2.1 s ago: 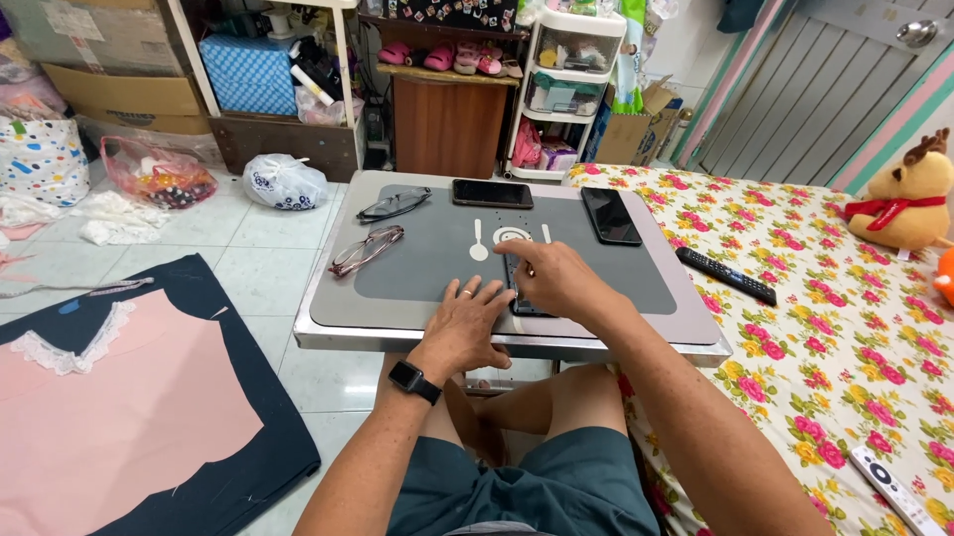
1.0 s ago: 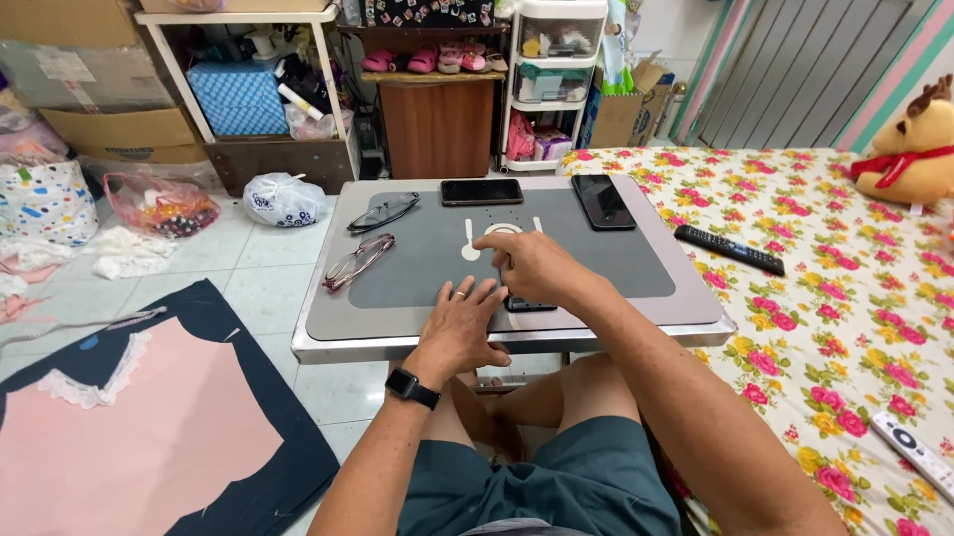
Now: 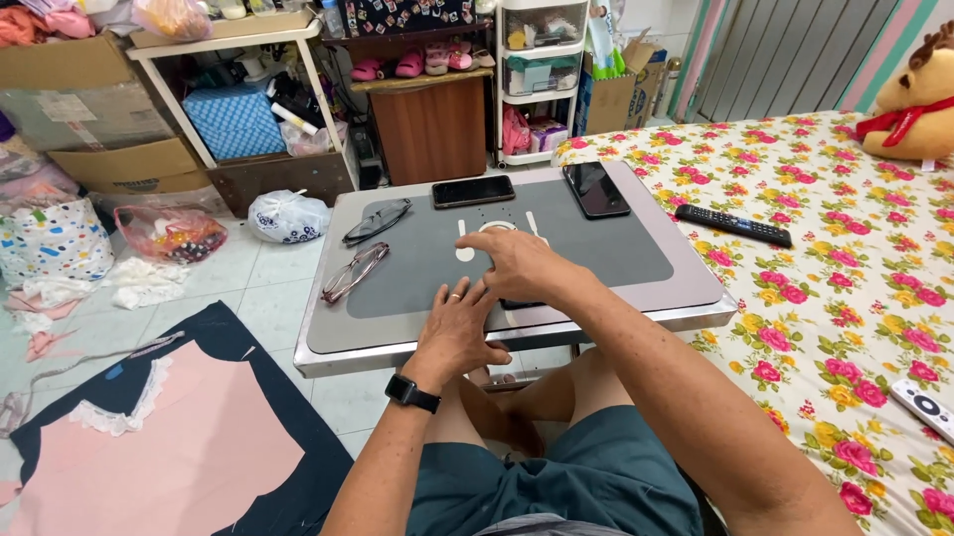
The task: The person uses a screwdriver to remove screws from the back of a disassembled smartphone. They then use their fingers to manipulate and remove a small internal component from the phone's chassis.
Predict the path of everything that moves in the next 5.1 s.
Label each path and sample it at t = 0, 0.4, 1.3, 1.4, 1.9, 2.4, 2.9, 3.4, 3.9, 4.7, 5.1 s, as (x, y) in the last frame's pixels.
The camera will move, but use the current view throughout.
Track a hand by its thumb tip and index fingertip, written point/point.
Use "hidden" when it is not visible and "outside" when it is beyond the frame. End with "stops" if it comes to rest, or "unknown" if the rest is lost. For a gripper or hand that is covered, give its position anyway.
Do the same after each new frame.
right hand: (499, 272)/(459, 248) (498, 262)/(478, 248) (497, 270)/(463, 253) (496, 270)/(461, 253) (491, 265)/(484, 245) (502, 261)/(479, 249) (501, 267)/(478, 254) (494, 268)/(478, 250) (503, 263)/(484, 249) (503, 260)/(483, 251) (502, 268)/(476, 247)

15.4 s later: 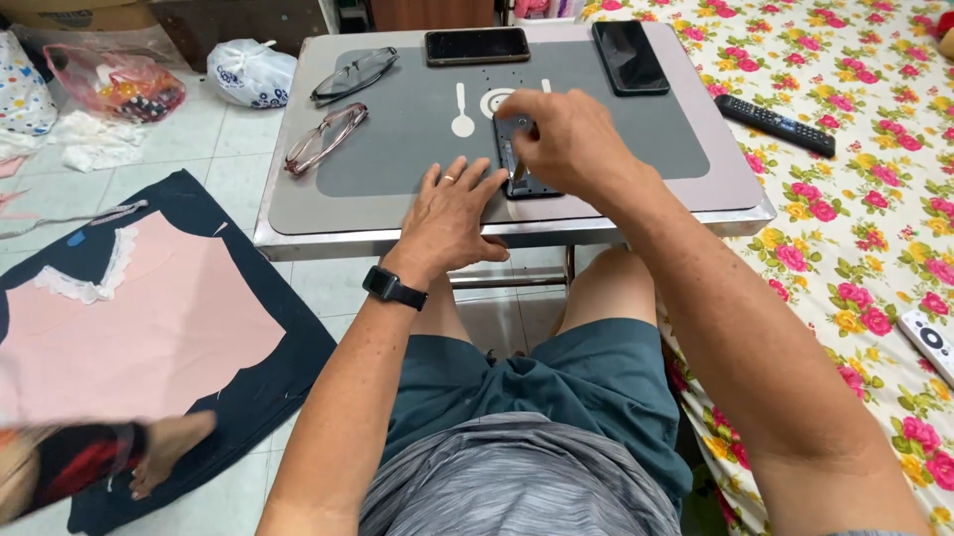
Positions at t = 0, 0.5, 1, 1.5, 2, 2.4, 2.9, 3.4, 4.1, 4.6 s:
small precision screwdriver: (528, 141) (519, 143) stops
right hand: (521, 136)/(498, 117) (513, 136)/(496, 112) (515, 140)/(490, 111) (516, 139)/(490, 117) (514, 148)/(483, 112) (501, 126)/(502, 116) (512, 150)/(468, 114) (516, 140)/(488, 114) (516, 144)/(485, 111) (499, 145)/(493, 100)

